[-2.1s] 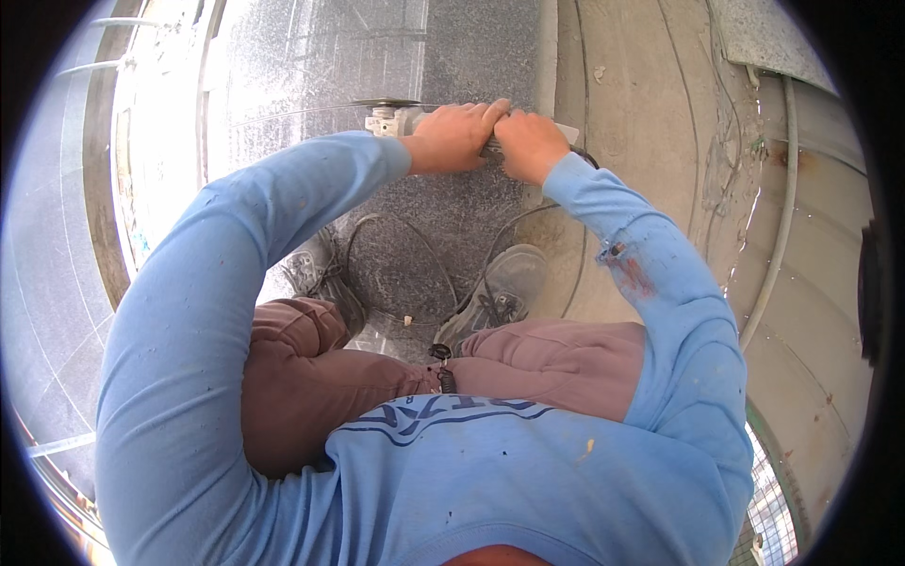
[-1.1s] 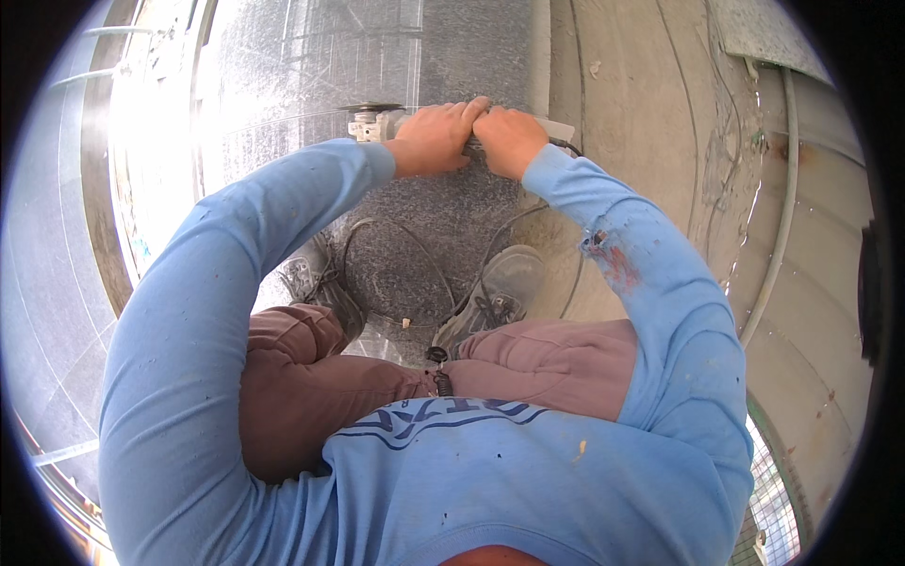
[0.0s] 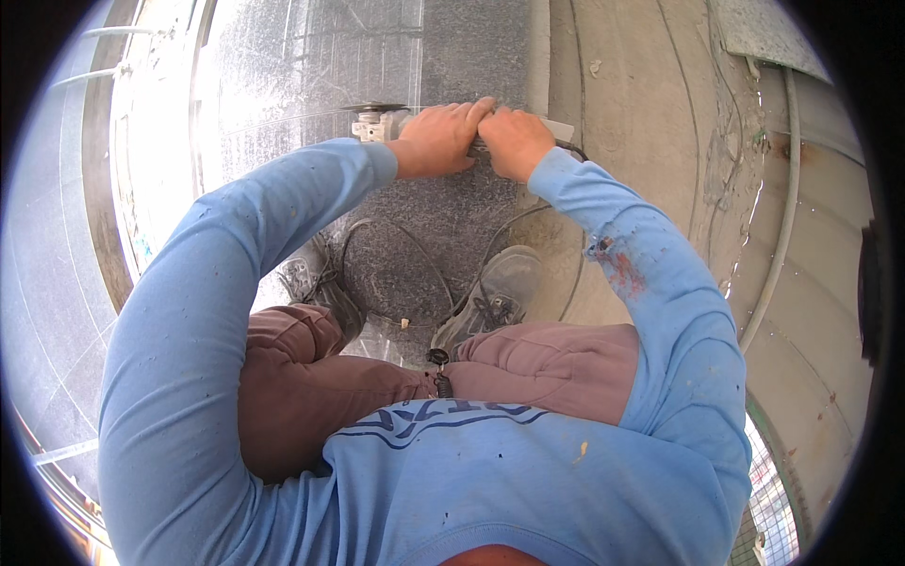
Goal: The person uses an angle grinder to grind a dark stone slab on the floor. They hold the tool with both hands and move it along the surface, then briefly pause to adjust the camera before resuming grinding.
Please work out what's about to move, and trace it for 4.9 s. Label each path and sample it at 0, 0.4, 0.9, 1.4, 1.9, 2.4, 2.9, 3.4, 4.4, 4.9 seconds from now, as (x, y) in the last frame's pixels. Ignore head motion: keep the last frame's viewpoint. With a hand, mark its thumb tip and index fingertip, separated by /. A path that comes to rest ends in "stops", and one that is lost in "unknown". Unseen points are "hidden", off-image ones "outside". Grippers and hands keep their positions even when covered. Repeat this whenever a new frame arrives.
corded angle grinder: (393, 126) (393, 127) (409, 125) (395, 126) (405, 125) (417, 126) (398, 125) (415, 125) (404, 124) (427, 124)
left hand: (470, 156)/(489, 102) (467, 158)/(489, 102) (490, 159)/(510, 104) (471, 157)/(491, 101) (480, 159)/(503, 104) (497, 160)/(517, 105) (476, 155)/(492, 103) (494, 159)/(512, 104) (482, 158)/(502, 104) (508, 159)/(525, 110)
right hand: (502, 150)/(494, 130) (503, 153)/(494, 134) (523, 154)/(515, 133) (504, 150)/(495, 133) (515, 152)/(508, 134) (530, 151)/(523, 133) (506, 150)/(497, 132) (529, 151)/(520, 132) (517, 152)/(508, 135) (542, 151)/(535, 138)

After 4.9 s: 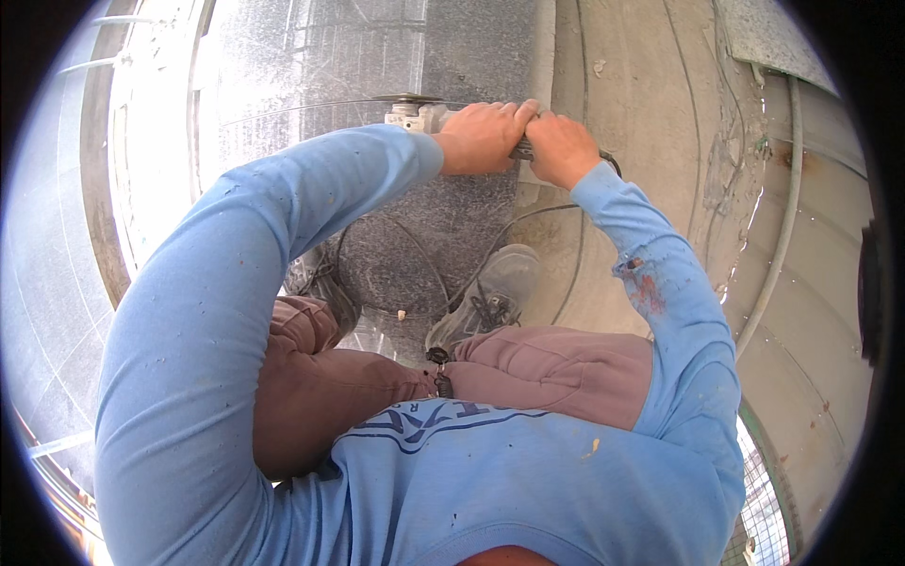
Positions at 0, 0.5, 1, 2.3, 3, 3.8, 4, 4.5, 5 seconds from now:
corded angle grinder: (428, 119) (404, 117) (429, 119) (431, 126) (411, 124) (411, 123) (424, 124) (400, 125) (398, 125)
left hand: (510, 157)/(528, 108) (483, 152)/(502, 100) (508, 159)/(530, 105) (510, 163)/(533, 108) (493, 162)/(516, 104) (491, 163)/(518, 105) (505, 165)/(530, 108) unknown
right hand: (543, 149)/(537, 136) (516, 146)/(508, 129) (543, 151)/(536, 135) (548, 157)/(541, 143) (528, 153)/(521, 135) (527, 156)/(520, 139) (542, 159)/(536, 144) (514, 156)/(507, 140) (514, 158)/(507, 138)

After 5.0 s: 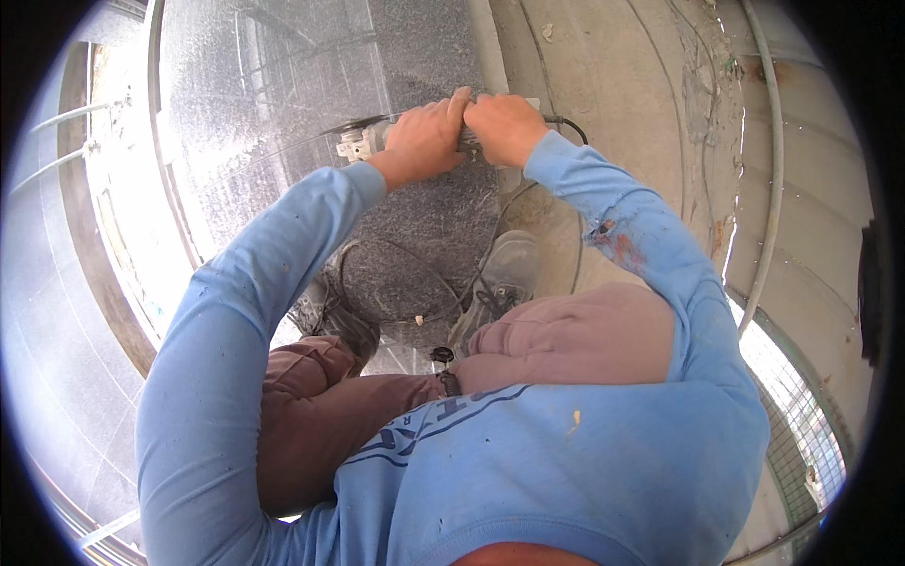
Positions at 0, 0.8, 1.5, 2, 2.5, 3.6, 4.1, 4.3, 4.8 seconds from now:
corded angle grinder: (376, 139) (387, 136) (387, 136) (391, 137) (379, 139) (383, 140) (397, 136) (401, 135) (387, 140)
left hand: (459, 150)/(464, 91) (463, 150)/(460, 117) (462, 151)/(461, 118) (469, 152)/(467, 119) (454, 152)/(452, 120) (460, 154)/(457, 121) (474, 152)/(474, 118) unknown
right hand: (494, 140)/(482, 124) (503, 128)/(490, 111) (502, 133)/(488, 113) (508, 131)/(495, 113) (490, 131)/(479, 114) (496, 131)/(484, 115) (516, 134)/(503, 114) (520, 133)/(506, 114) (502, 132)/(489, 116)

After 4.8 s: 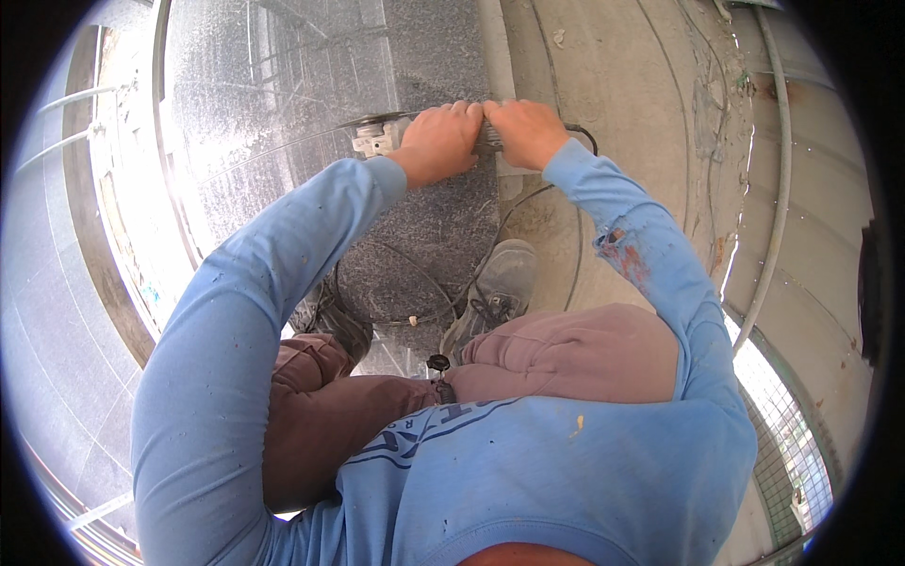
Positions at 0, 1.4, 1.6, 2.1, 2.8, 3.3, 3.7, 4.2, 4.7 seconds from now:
corded angle grinder: (393, 136) (392, 141) (391, 139) (415, 133) (393, 137) (418, 134) (404, 135) (403, 134) (414, 135)
left hand: (470, 153)/(470, 119) (468, 159)/(469, 124) (468, 159)/(468, 124) (493, 151)/(494, 121) (472, 156)/(473, 120) (492, 153)/(497, 120) (482, 155)/(485, 121) (479, 156)/(480, 120) (490, 154)/(494, 122)
right hand: (510, 134)/(498, 117) (506, 139)/(495, 120) (506, 138)/(495, 121) (539, 138)/(526, 119) (513, 136)/(499, 117) (538, 140)/(525, 120) (524, 136)/(512, 118) (520, 138)/(507, 118) (536, 140)/(521, 120)

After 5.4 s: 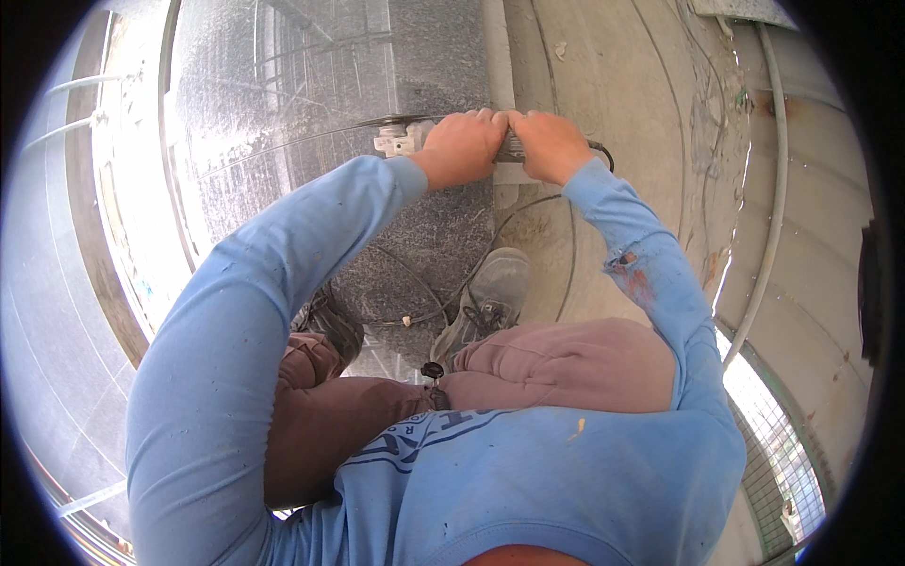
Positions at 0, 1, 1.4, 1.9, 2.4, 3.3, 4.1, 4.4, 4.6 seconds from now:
corded angle grinder: (416, 137) (411, 137) (429, 136) (408, 138) (425, 137) (424, 136) (412, 137) (428, 137) (434, 136)
left hand: (486, 160)/(495, 127) (483, 160)/(489, 128) (501, 161)/(509, 130) (482, 160)/(486, 128) (500, 162)/(507, 130) (497, 158)/(505, 128) (484, 159)/(492, 127) (502, 160)/(509, 130) (508, 161)/(516, 132)
right hand: (532, 147)/(521, 128) (528, 146)/(515, 126) (548, 149)/(535, 129) (525, 145)/(514, 127) (545, 150)/(533, 129) (543, 148)/(530, 128) (530, 145)/(518, 128) (546, 150)/(534, 130) (555, 150)/(543, 130)

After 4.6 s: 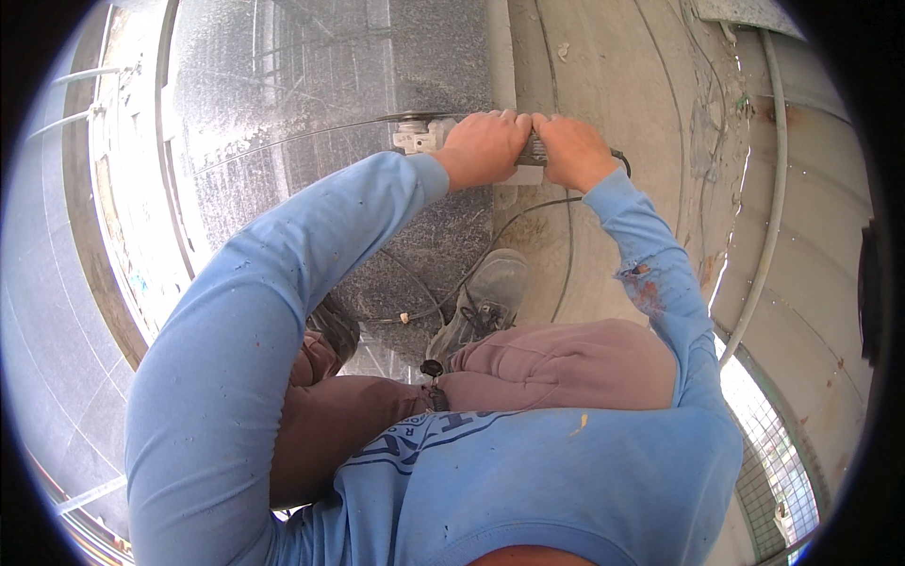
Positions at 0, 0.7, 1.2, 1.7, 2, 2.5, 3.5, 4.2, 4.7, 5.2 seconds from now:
corded angle grinder: (436, 134) (424, 136) (453, 136) (439, 136) (423, 136) (438, 135) (426, 136) (456, 134) (438, 136) (441, 134)
left hand: (509, 161)/(517, 132) (495, 161)/(505, 128) (524, 161)/(534, 134) (511, 162)/(520, 133) (496, 165)/(504, 129) (510, 159)/(519, 131) (499, 162)/(508, 130) (528, 159)/(537, 133) (512, 161)/(521, 131) (514, 161)/(524, 132)
right hand: (555, 151)/(543, 131) (541, 152)/(528, 128) (569, 158)/(560, 136) (556, 153)/(546, 133) (540, 152)/(528, 130) (556, 157)/(543, 130) (543, 151)/(531, 131) (573, 159)/(564, 135) (557, 154)/(546, 132) (559, 156)/(547, 132)

